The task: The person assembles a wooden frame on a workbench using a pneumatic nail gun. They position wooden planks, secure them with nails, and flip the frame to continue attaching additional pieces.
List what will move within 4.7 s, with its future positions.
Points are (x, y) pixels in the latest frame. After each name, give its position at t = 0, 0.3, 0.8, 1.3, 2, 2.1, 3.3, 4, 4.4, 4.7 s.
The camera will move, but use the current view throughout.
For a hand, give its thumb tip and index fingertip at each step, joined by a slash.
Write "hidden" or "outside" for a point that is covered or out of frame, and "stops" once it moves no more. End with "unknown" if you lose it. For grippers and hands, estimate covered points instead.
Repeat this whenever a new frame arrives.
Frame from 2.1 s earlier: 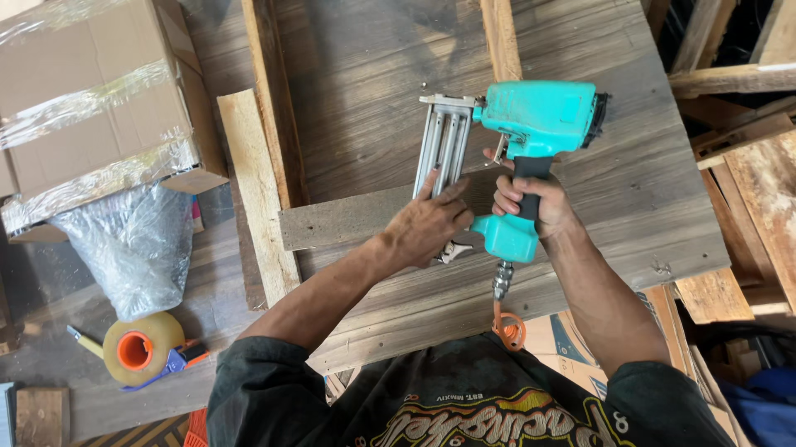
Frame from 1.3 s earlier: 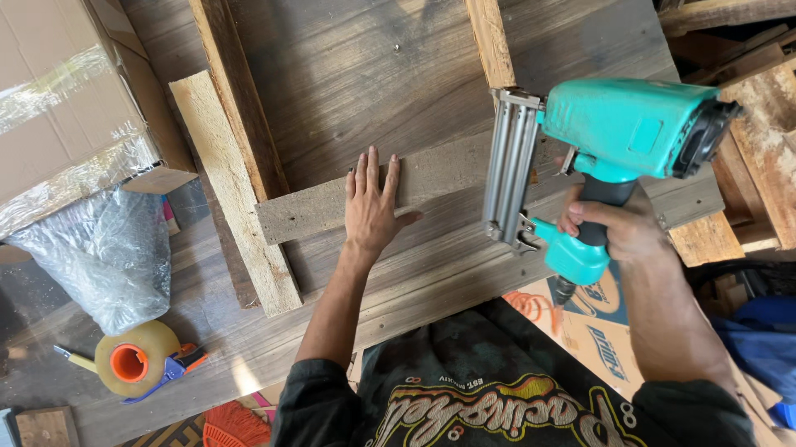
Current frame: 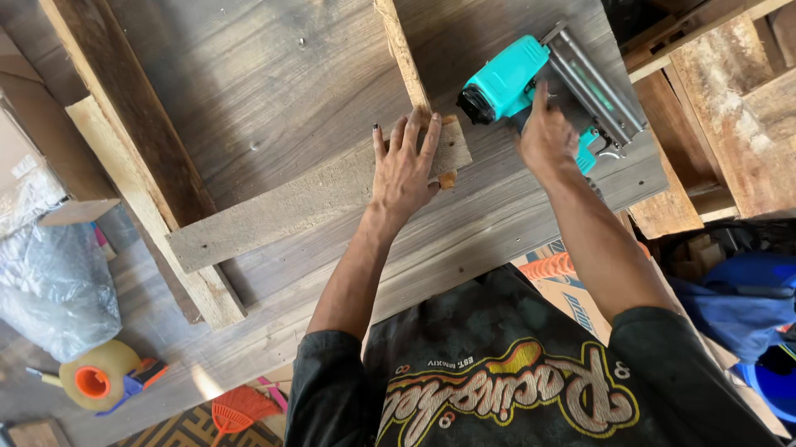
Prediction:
left hand: (444, 184)/(436, 117) (438, 190)/(426, 117) (441, 187)/(431, 121) (467, 195)/(437, 134) (471, 165)/(436, 150) (471, 161)/(437, 150) (469, 115)/(453, 134) (468, 117)/(452, 135) (460, 88)/(438, 100) (443, 89)/(427, 88)
right hand: (506, 130)/(546, 79) (494, 143)/(525, 82) (449, 175)/(452, 160) (446, 185)/(461, 141) (458, 170)/(459, 132) (461, 171)/(460, 131) (454, 168)/(463, 125) (471, 167)/(474, 145) (508, 145)/(534, 85) (524, 137)/(550, 77)

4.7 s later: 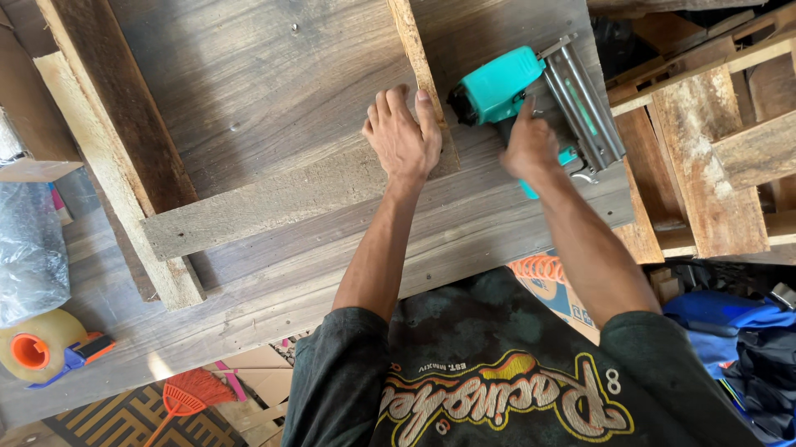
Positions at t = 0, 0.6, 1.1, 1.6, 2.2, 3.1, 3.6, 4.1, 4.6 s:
teal pneumatic nail gun: (532, 106) (600, 105) (523, 49) (505, 50) (498, 26) (513, 170) (522, 197) (523, 210) (542, 122)
wooden slatted frame: (280, 134) (275, 140) (271, 133) (271, 133) (270, 135) (266, 143) stops
left hand: (423, 96)/(409, 92) (393, 104)/(388, 89) (386, 105)/(378, 91) (390, 105)/(380, 91) (393, 103)/(382, 88) (392, 106)/(385, 91) (400, 111)/(392, 95) (403, 127)/(388, 144) (403, 124)/(390, 143)
right hand: (502, 154)/(533, 99) (621, 173)/(627, 146) (565, 89)/(583, 74) (555, 85)/(586, 67) (552, 61)/(573, 41) (558, 188)/(574, 171) (568, 217)/(543, 193) (579, 223)/(557, 210) (589, 171)/(603, 151)

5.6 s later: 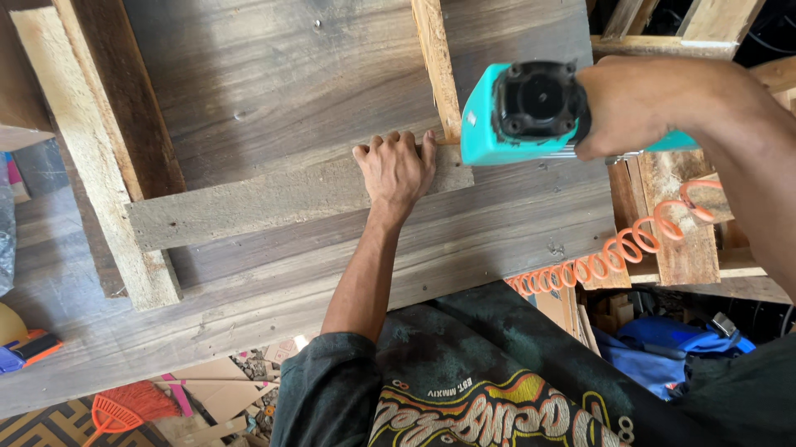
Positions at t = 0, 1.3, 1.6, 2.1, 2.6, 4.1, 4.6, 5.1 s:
teal pneumatic nail gun: (541, 117) (538, 170) (531, 171) (553, 162) (553, 185) (542, 198) stops
wooden slatted frame: (289, 139) (284, 139) (287, 137) (295, 126) (297, 124) (295, 139) (293, 117) (378, 53)
left hand: (430, 134)/(410, 155) (429, 131)/(409, 153) (430, 131)/(409, 152) (453, 142)/(409, 151) (448, 145)/(410, 148) (222, 230)/(181, 193) (231, 234)/(187, 178) (353, 196)/(310, 154)
right hand: (592, 155)/(606, 134) (585, 189)/(587, 180) (594, 183)/(578, 179) (575, 208)/(574, 143) (539, 214)/(541, 170) (270, 264)/(257, 216) (265, 229)/(259, 195) (363, 203)/(377, 152)

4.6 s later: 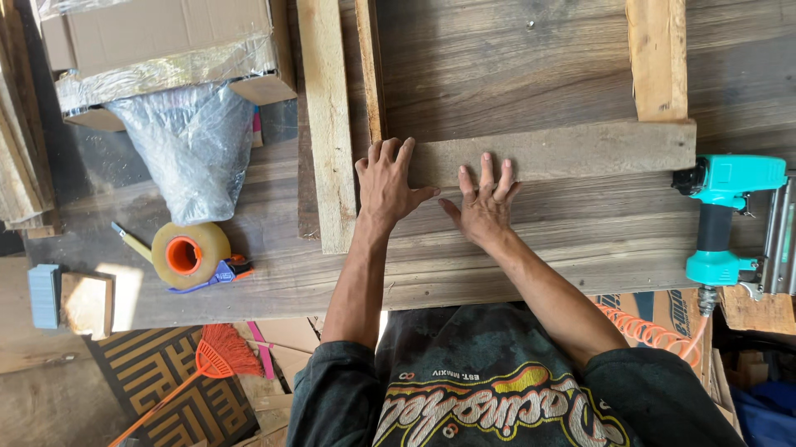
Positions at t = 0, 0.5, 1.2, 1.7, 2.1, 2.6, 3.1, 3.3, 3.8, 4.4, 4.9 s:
wooden slatted frame: (516, 99) (594, 55) (593, 52) (500, 36) (507, 33) (556, 31) (527, 76) (509, 84) (502, 91) (504, 99) (508, 90)
pale rough wooden plank: (327, 118) (327, 118) (327, 118) (327, 118) (327, 118) (327, 118) (327, 118) (327, 118) (327, 118) (310, 182) (299, 188)
dark brown wooden plank: (306, 168) (306, 168) (306, 168) (306, 168) (306, 168) (306, 168) (306, 168) (306, 168) (306, 168) (296, 210) (278, 221)
left hand: (432, 197)/(412, 142) (555, 177)/(523, 134) (507, 155)/(503, 113) (578, 132)/(568, 95) (555, 101)/(536, 68) (598, 97)/(589, 60) (573, 144)/(556, 128) (554, 163)/(536, 149) (455, 185)/(421, 172) (339, 250)/(283, 214) (319, 249)/(280, 231)
right hand: (444, 201)/(461, 167) (557, 187)/(584, 140) (571, 209)/(586, 164) (697, 156)/(690, 103) (620, 129)/(633, 85) (692, 92)/(706, 72) (666, 128)/(687, 103) (643, 137)/(661, 113) (621, 161)/(641, 137) (424, 207)/(426, 164) (411, 217)/(415, 172)

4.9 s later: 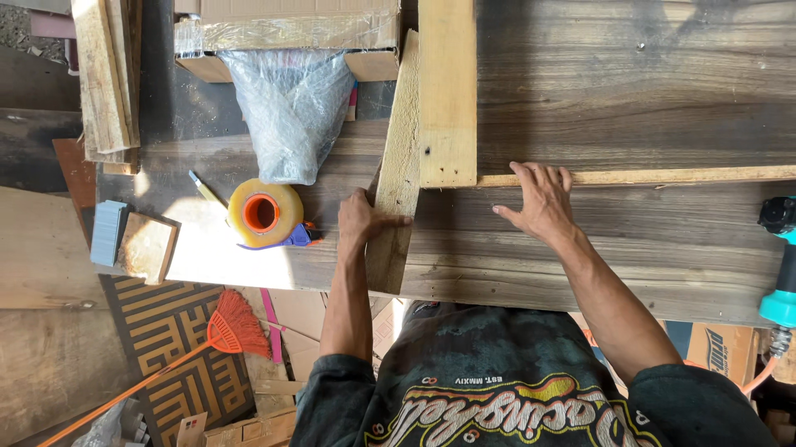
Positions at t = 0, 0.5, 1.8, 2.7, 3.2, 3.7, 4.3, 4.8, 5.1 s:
pale rough wooden plank: (398, 159) (380, 151) (755, 43) (638, 48) (594, 52) (576, 54) (556, 44) stops
dark brown wooden plank: (376, 186) (407, 108) (673, 96) (623, 56) (581, 51) (568, 46) (546, 48) (549, 40) (546, 37)
left hand: (409, 222)/(366, 200) (396, 231)/(349, 220) (531, 162)/(508, 167) (503, 164)/(483, 169) (468, 163)/(452, 166) (466, 171)/(451, 174) (462, 175)/(446, 178) stops
right hand: (499, 208)/(513, 163) (492, 202)/(510, 169) (673, 155)/(696, 96) (591, 190)/(615, 111) (555, 184)/(577, 121) (548, 159)/(590, 111) (531, 149)/(553, 122) (524, 181)/(551, 122) (535, 182)/(553, 120)

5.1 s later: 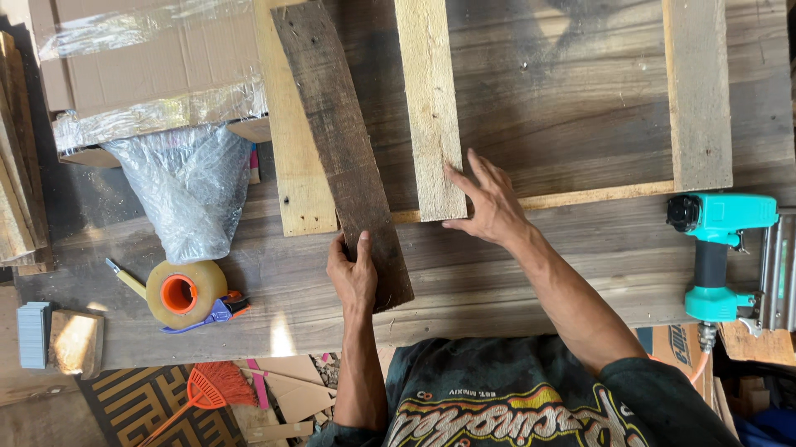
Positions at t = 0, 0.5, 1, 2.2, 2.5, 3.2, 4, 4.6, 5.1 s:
dark brown wooden plank: (342, 151) (337, 157) (389, 140) (561, 75) (556, 79) (562, 89) (548, 135) (522, 121) (533, 112)
left hand: (363, 233)/(351, 234) (363, 239)/(351, 239) (405, 223)/(394, 214) (551, 212)/(532, 171) (554, 212)/(534, 174) (563, 213)/(536, 172) (568, 170)/(544, 175) (588, 208)/(536, 184) (590, 215)/(533, 179)
right hand: (442, 227)/(446, 165) (447, 226)/(446, 171) (452, 226)/(464, 171) (583, 207)/(591, 154) (582, 208)/(587, 159) (558, 193)/(563, 189) (584, 229)/(579, 246) (580, 249)/(585, 238) (574, 246)/(583, 229)

